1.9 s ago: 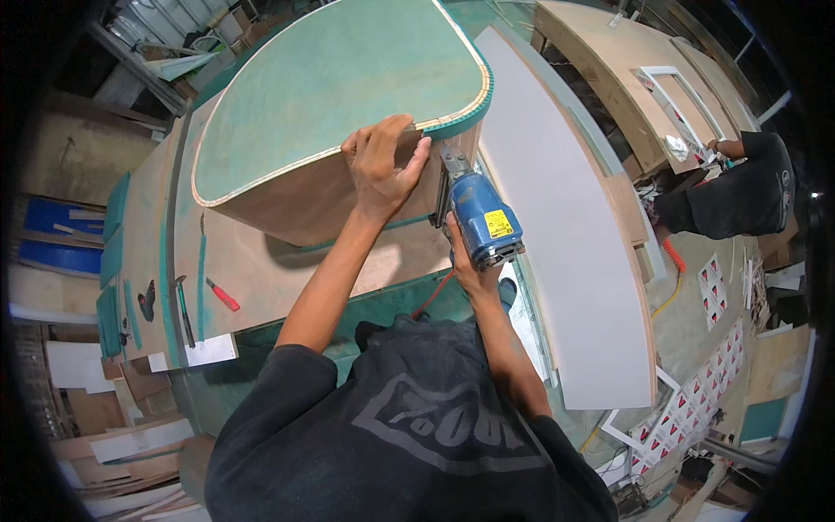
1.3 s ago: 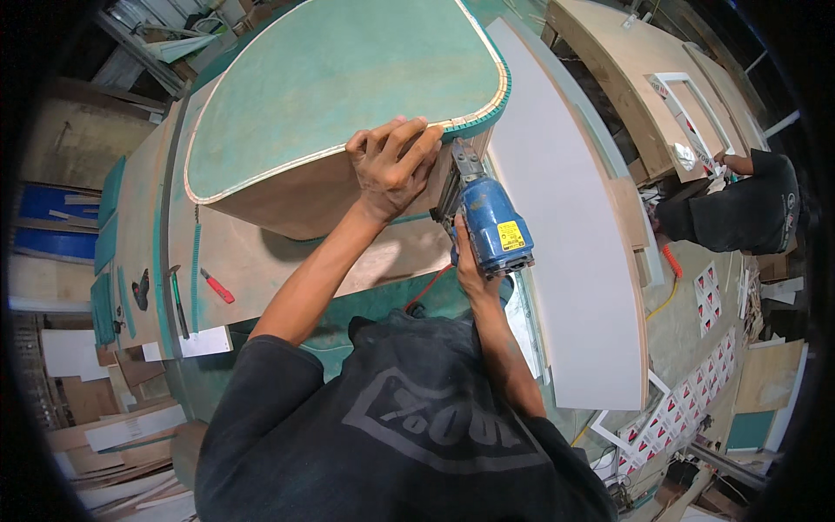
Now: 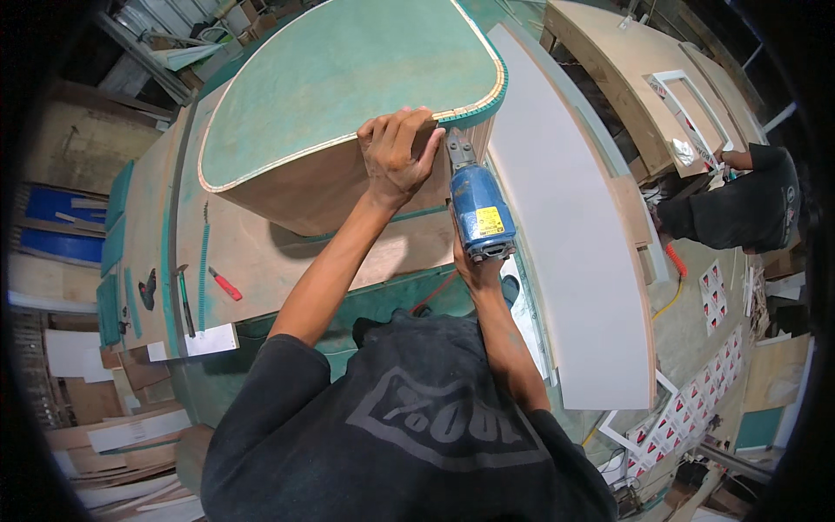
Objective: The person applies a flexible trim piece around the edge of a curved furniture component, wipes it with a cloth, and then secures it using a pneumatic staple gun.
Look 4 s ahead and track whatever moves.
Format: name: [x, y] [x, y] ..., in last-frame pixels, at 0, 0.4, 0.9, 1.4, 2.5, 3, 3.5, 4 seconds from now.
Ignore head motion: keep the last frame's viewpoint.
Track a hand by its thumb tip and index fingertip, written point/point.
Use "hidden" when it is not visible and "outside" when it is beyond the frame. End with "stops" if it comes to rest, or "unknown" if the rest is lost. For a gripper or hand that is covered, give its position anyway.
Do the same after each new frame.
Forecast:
blue pneumatic staple gun: [479, 206] [476, 206] [470, 210] [469, 205] [467, 206] [491, 219] [509, 251] [514, 251]
left hand: [439, 133]/[430, 115] [441, 132]/[432, 118] [441, 133]/[432, 122] [438, 132]/[430, 118] [423, 139]/[428, 112] [414, 152]/[418, 119] [454, 171]/[438, 128] [459, 180]/[434, 134]
right hand: [447, 229]/[464, 221] [447, 228]/[461, 226] [438, 230]/[454, 220] [444, 229]/[456, 223] [445, 224]/[452, 220] [466, 232]/[473, 225] [491, 258]/[498, 258] [493, 263]/[506, 255]

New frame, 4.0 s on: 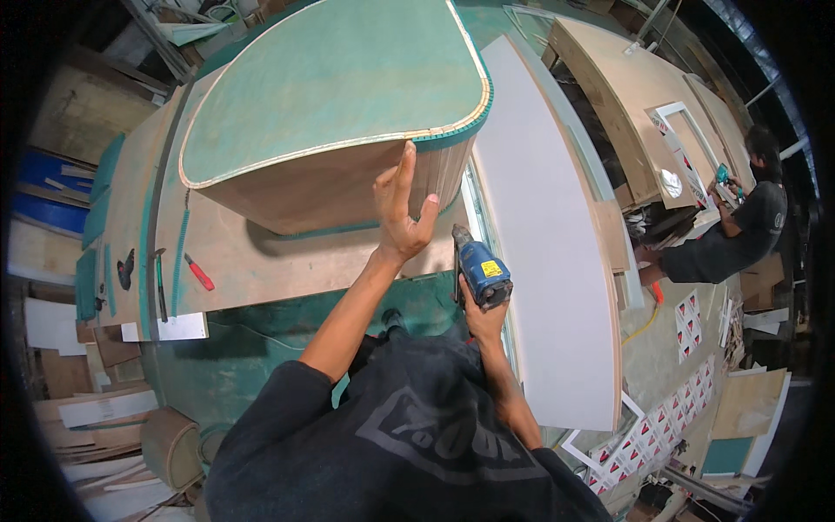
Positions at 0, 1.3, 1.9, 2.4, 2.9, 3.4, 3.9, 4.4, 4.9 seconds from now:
blue pneumatic staple gun: [481, 270] [575, 217] [470, 241] [318, 298] [233, 246] [247, 230] [259, 226] [239, 249] [239, 249]
left hand: [430, 198]/[409, 150] [539, 212]/[531, 196] [392, 398]/[390, 402] [381, 445]/[382, 444] [335, 457]/[338, 455] [291, 458]/[298, 459] [142, 382]/[149, 384] [92, 307]/[89, 302] [94, 290]/[92, 290]
right hand: [460, 281]/[474, 273] [546, 231]/[550, 235] [464, 273]/[476, 269] [353, 295]/[346, 281] [251, 246]/[254, 224] [271, 229]/[267, 203] [281, 229]/[291, 197] [221, 406]/[230, 407] [194, 401]/[198, 400]

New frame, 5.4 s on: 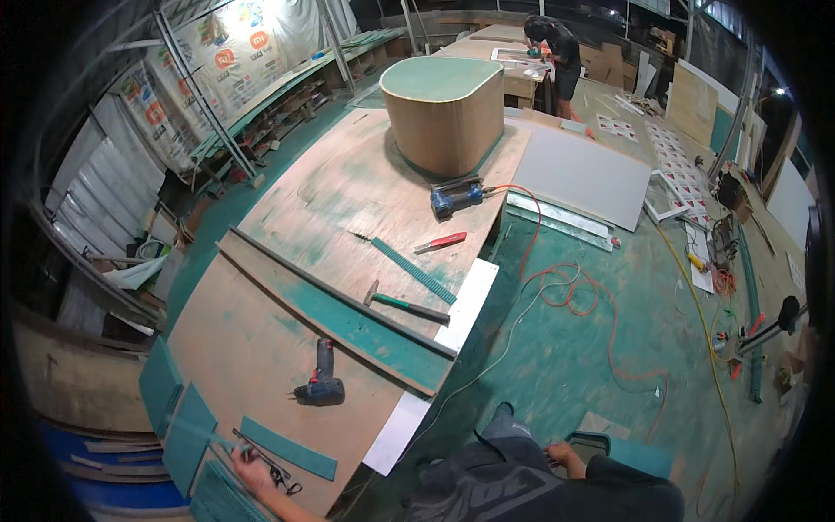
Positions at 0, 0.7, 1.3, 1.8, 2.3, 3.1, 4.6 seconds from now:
straight green trim strip: [209, 436] [460, 116] [483, 97] [539, 148] [582, 134] [512, 116] [503, 95]
white plastic glue pouch: [526, 72] [526, 72] [526, 72] [526, 72] [526, 72] [526, 72] [543, 74]
left hand: [232, 449]/[237, 445] [464, 172]/[453, 153] [460, 120]/[460, 102] [550, 170]/[544, 168] [580, 145]/[582, 148] [509, 111]/[510, 119] [497, 89]/[500, 96]
right hand: [546, 449]/[542, 450] [589, 420]/[583, 426] [621, 331]/[615, 339] [608, 198]/[607, 205] [583, 127]/[578, 132] [533, 107]/[535, 114] [546, 75]/[540, 77]

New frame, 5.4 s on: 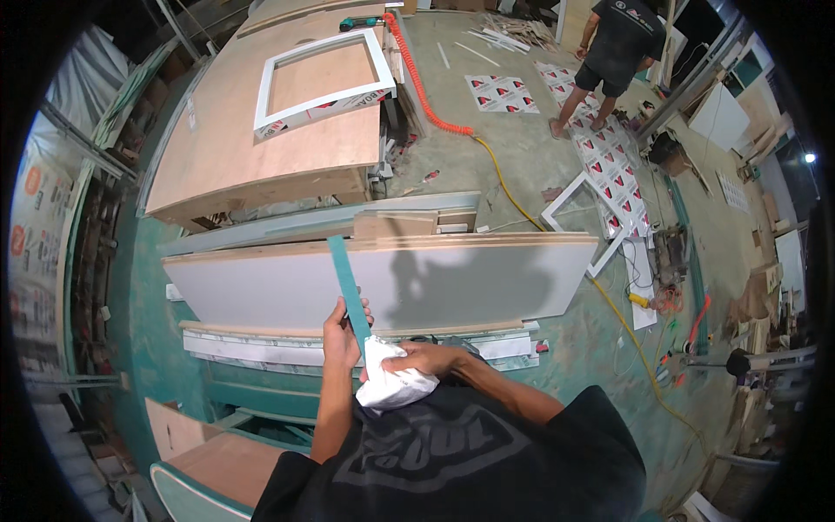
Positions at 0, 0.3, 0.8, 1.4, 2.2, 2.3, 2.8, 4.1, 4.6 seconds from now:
straight green trim strip: [351, 295] [347, 307] [372, 308] [387, 314] [386, 320] [386, 322] [383, 313] [361, 286] [351, 273]
white plastic glue pouch: [391, 376] [398, 361] [434, 331] [449, 317] [431, 321] [431, 323] [409, 338] [381, 348] [381, 352]
left hand: [338, 296]/[358, 289] [330, 299]/[350, 292] [358, 301]/[376, 305] [371, 314]/[389, 309] [374, 320]/[390, 311] [374, 321]/[391, 312] [368, 314]/[387, 309] [341, 288]/[364, 276] [332, 271]/[354, 254]
right hand: [384, 362]/[376, 367] [394, 343]/[375, 341] [427, 309]/[420, 295] [439, 291]/[435, 272] [426, 284]/[421, 271] [425, 283]/[421, 270] [406, 298]/[401, 291] [379, 307]/[375, 302] [378, 318]/[377, 313]

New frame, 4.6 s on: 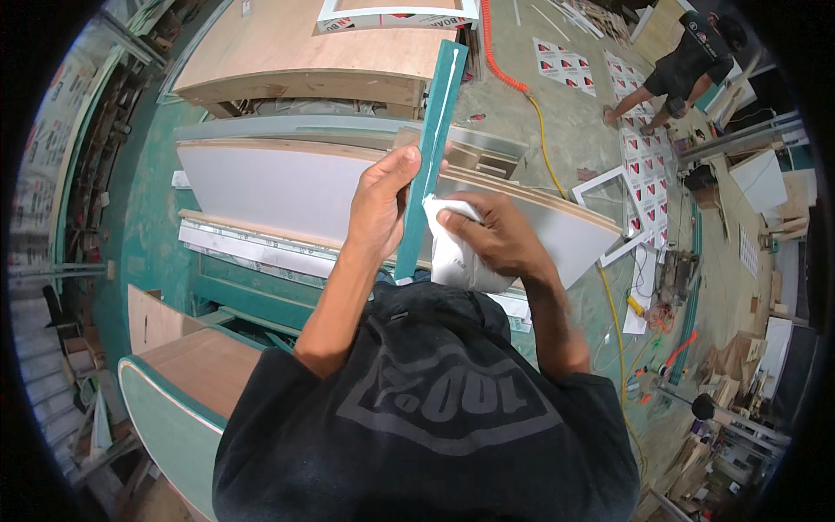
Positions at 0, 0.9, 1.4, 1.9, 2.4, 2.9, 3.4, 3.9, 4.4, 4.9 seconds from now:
straight green trim strip: [431, 159] [329, 173] [303, 226] [290, 264] [277, 270] [235, 376] [231, 362] [298, 367] [299, 317] [328, 341]
white plastic glue pouch: [459, 245] [473, 205] [375, 201] [323, 240] [377, 278] [360, 225] [394, 227] [385, 68] [402, 55] [402, 55]
left hand: [413, 150]/[437, 142] [297, 162]/[317, 148] [286, 231]/[295, 215] [277, 272]/[282, 253] [260, 270]/[257, 258] [237, 372]/[216, 372] [259, 376]/[245, 370] [280, 365]/[270, 366] [312, 328]/[297, 328] [348, 352]/[325, 347]
right hand: [445, 216]/[438, 212] [457, 175]/[451, 183] [340, 192]/[342, 197] [285, 242]/[294, 248] [340, 288]/[353, 275] [324, 235]/[333, 230] [382, 219]/[379, 217] [389, 65]/[399, 51] [410, 88]/[417, 71] [426, 218]/[431, 201]

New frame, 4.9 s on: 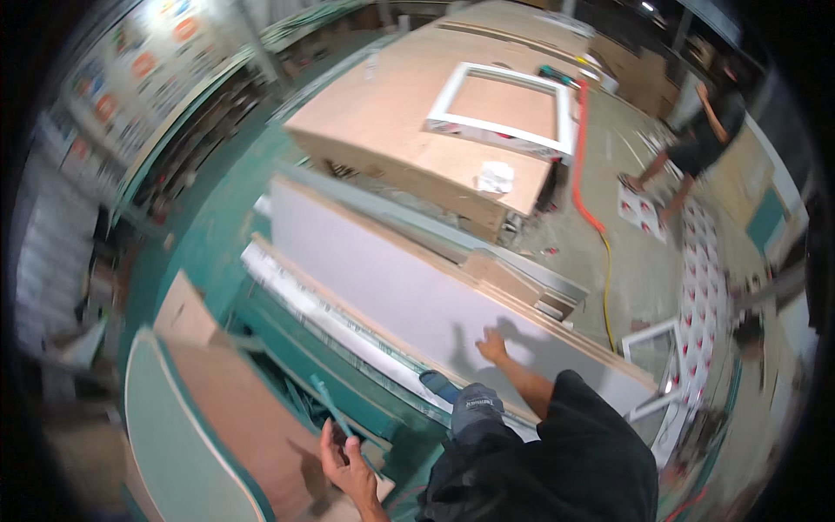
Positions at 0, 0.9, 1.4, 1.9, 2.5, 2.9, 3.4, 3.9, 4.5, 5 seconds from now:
straight green trim strip: [339, 420] outside outside outside outside outside stops
left hand: [353, 437]/[334, 424] outside outside outside outside outside outside outside outside outside
right hand: [470, 340]/[479, 327] outside outside outside outside outside outside outside outside outside

